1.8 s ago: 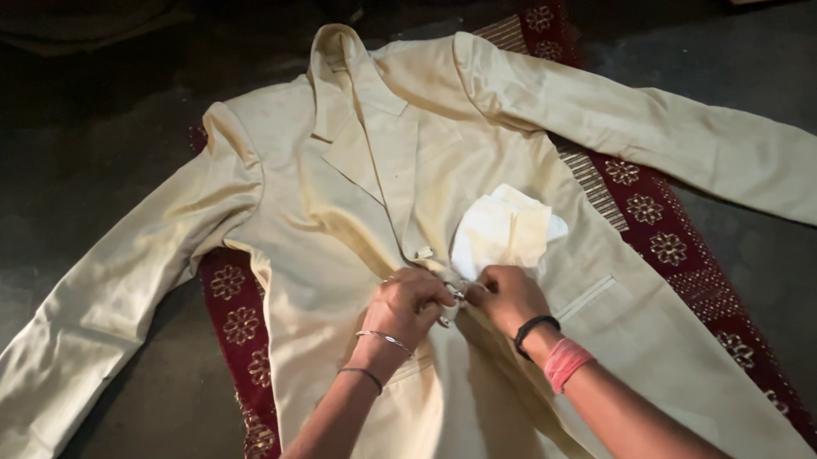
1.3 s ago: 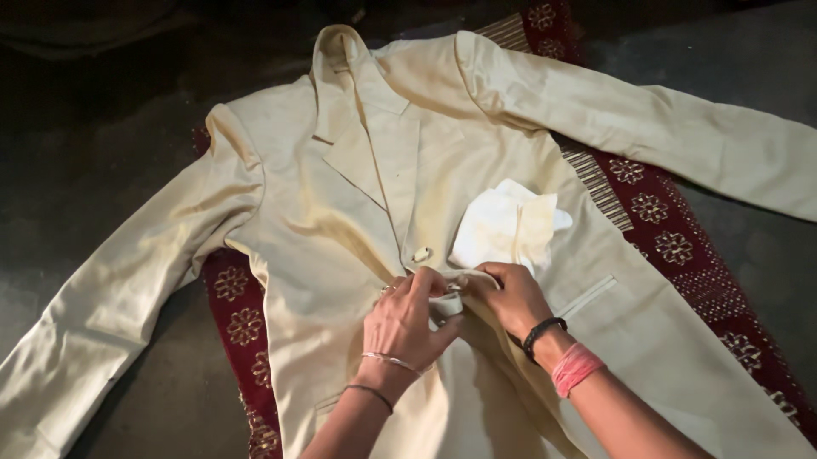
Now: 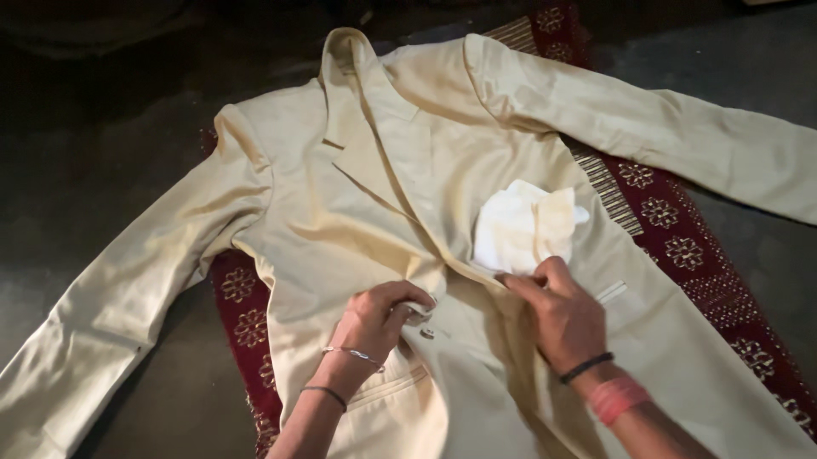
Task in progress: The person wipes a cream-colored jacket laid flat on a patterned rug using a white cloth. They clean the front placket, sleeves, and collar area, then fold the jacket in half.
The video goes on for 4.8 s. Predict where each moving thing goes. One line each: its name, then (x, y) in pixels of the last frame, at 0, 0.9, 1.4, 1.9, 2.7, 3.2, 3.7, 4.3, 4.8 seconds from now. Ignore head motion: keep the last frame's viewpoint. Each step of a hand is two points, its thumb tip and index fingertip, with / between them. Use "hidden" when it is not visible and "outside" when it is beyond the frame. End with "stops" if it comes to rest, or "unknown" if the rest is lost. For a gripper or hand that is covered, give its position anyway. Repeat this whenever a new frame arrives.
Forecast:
cream jacket: (437, 261) (432, 243) (433, 239) (433, 239) (437, 245) (436, 245) (430, 245) (428, 249) (426, 253)
left hand: (406, 310)/(424, 302) (451, 268)/(431, 240) (429, 259)/(431, 238) (428, 247)/(433, 242) (439, 244)/(435, 256) (437, 236)/(435, 252) (426, 231)/(429, 245) (438, 261)/(427, 247) (422, 249)/(421, 261)
right hand: (519, 297)/(504, 277) (458, 241)/(467, 247) (451, 257)/(454, 248) (459, 244)/(469, 250) (457, 251)/(461, 262) (452, 252)/(445, 257) (441, 255)/(438, 257) (441, 271)/(440, 267) (429, 272)/(433, 271)

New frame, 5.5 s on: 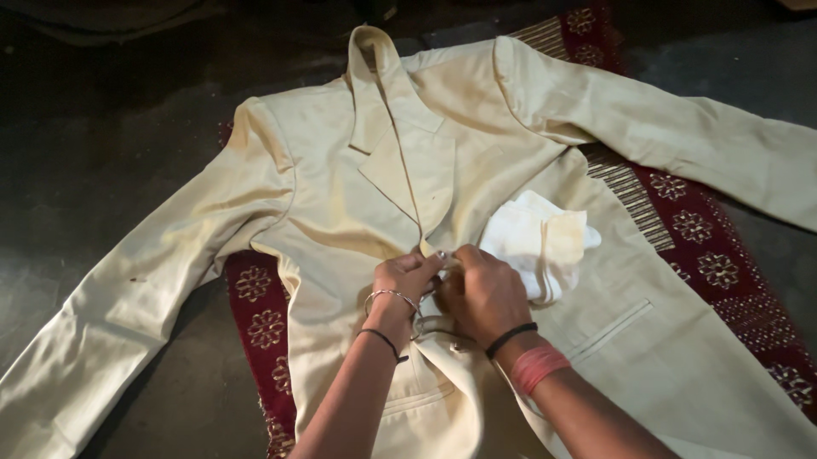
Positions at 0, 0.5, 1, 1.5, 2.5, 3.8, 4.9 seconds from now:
cream jacket: (440, 255) (440, 248) (444, 273) (435, 279) (435, 292) (446, 261) (435, 266)
white cloth: (539, 241) (539, 241) (529, 254) hidden hidden (277, 377) (283, 384)
left hand: (444, 255)/(441, 273) (434, 278)/(423, 259) (346, 328)/(347, 303) (348, 334)/(341, 309) (245, 380)/(227, 338) (198, 414)/(193, 413) (183, 420)/(176, 422)
right hand: (448, 273)/(458, 265) (488, 265)/(490, 273) (534, 277)/(544, 254) (473, 326)/(488, 299) (596, 327)/(573, 324) (290, 396)/(262, 375) (305, 404)/(276, 390)

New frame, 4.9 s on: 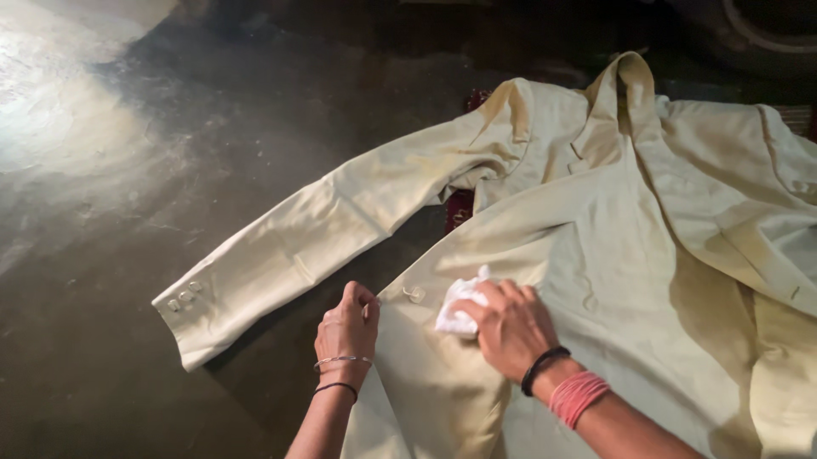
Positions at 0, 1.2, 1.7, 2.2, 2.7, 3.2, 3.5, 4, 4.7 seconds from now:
cream jacket: (606, 268) (617, 286) (600, 286) (578, 277) stops
white cloth: (462, 305) (390, 335) (366, 361) (334, 387) (300, 391) (358, 324) (383, 319) (371, 438) (451, 362)
left hand: (372, 301)/(366, 300) (297, 368)/(298, 327) (363, 428)/(320, 361) (324, 421)/(289, 363) (326, 419)/(295, 366) (322, 422)/(291, 365) (319, 427)/(290, 368) (315, 425)/(287, 369) (311, 419)/(286, 365)
right hand: (475, 326)/(454, 307) (420, 352)/(386, 323) (394, 377)/(366, 355) (347, 419)/(318, 387) (321, 405)/(289, 381) (381, 344)/(354, 325) (407, 339)/(378, 317) outside/(361, 437) (479, 400)/(440, 365)

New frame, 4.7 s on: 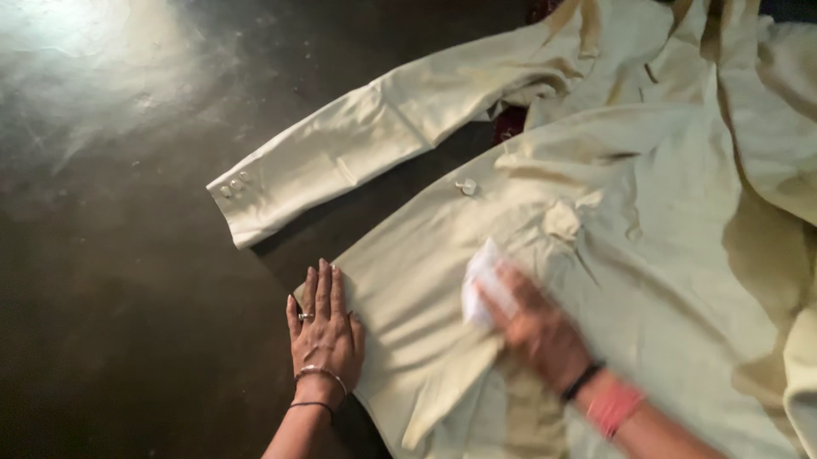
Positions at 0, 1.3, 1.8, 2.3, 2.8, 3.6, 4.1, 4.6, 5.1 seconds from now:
white cloth: (486, 284) (475, 271) (384, 301) (434, 198) (521, 158) (344, 279) (513, 304) (627, 300) (720, 303)
left hand: (350, 320)/(330, 268) (352, 322)/(334, 268) (355, 327)/(333, 267) (352, 324)/(335, 267) (355, 325)/(339, 265) (334, 325)/(329, 274) (353, 284)/(344, 250) (555, 283)/(564, 221) (485, 279)/(478, 225)
right hand: (509, 322)/(476, 285) (494, 297)/(464, 266) (408, 347)/(367, 310) (462, 242)/(425, 205) (532, 194)/(506, 162) (369, 298)/(336, 267) (542, 361)/(507, 321) (594, 330)/(609, 300) (708, 332)/(719, 292)

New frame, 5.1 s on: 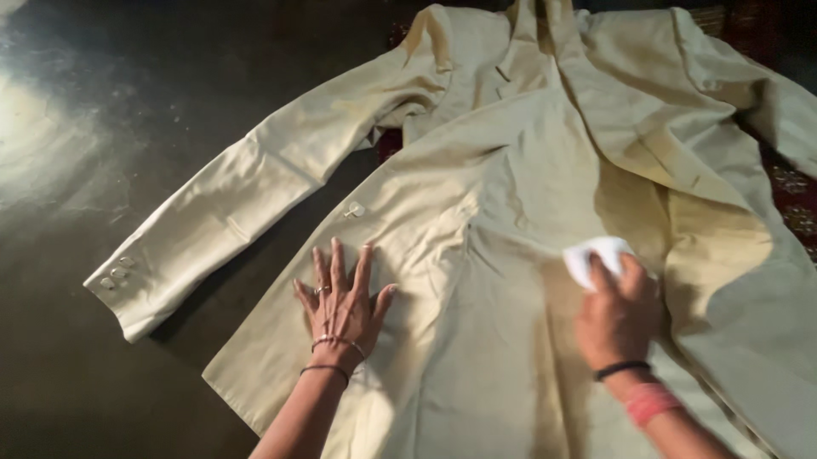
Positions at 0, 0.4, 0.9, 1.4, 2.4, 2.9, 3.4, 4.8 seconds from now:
white cloth: (595, 261) (586, 282) (490, 288) (415, 341) (602, 330) (681, 380) (540, 325) (633, 200)
left hand: (396, 295)/(375, 245) (372, 329)/(386, 273) (361, 318)/(365, 279) (375, 345)/(392, 307) (372, 350)/(382, 306) (373, 349)/(384, 304) (372, 356)/(382, 311) (422, 248)/(414, 195)
right hand: (592, 289)/(591, 252) (565, 306)/(555, 273) (482, 319)/(482, 287) (421, 384)/(409, 350) (591, 371)/(613, 329) (657, 417)/(670, 365) (539, 367)/(530, 338) (618, 231)/(626, 174)

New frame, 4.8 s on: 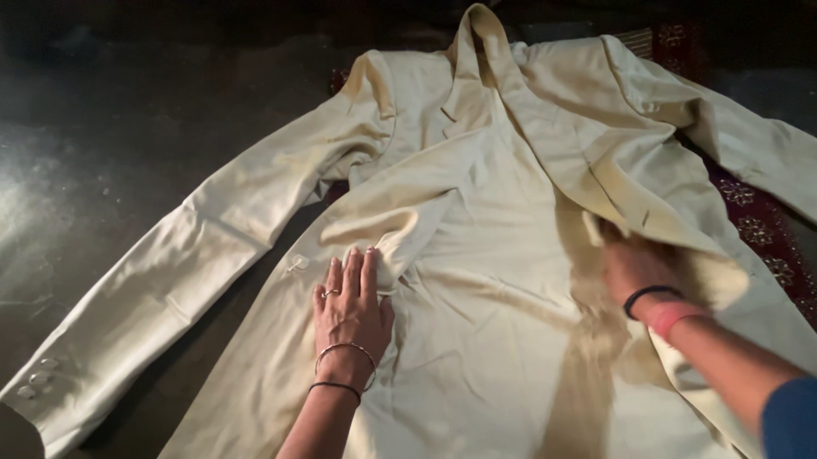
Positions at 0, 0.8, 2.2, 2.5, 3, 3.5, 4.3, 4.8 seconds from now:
cream jacket: (492, 268) (492, 268) (475, 196) stops
white cloth: (595, 228) (490, 229) (446, 166) (448, 169) (375, 171) (383, 156) (498, 109) (445, 158)
left hand: (384, 302)/(369, 247) (422, 283)/(430, 229) (287, 169)/(263, 156) (388, 181)/(361, 136) (349, 189)/(337, 162) (353, 189)/(335, 161) (351, 196)/(333, 166) (413, 191)/(391, 147)
right hand: (585, 261)/(585, 203) (523, 263)/(496, 248) (451, 200)/(436, 164) (450, 208)/(436, 172) (391, 201)/(366, 176) (403, 173)/(385, 162) (508, 126)/(498, 106) (450, 196)/(428, 161)

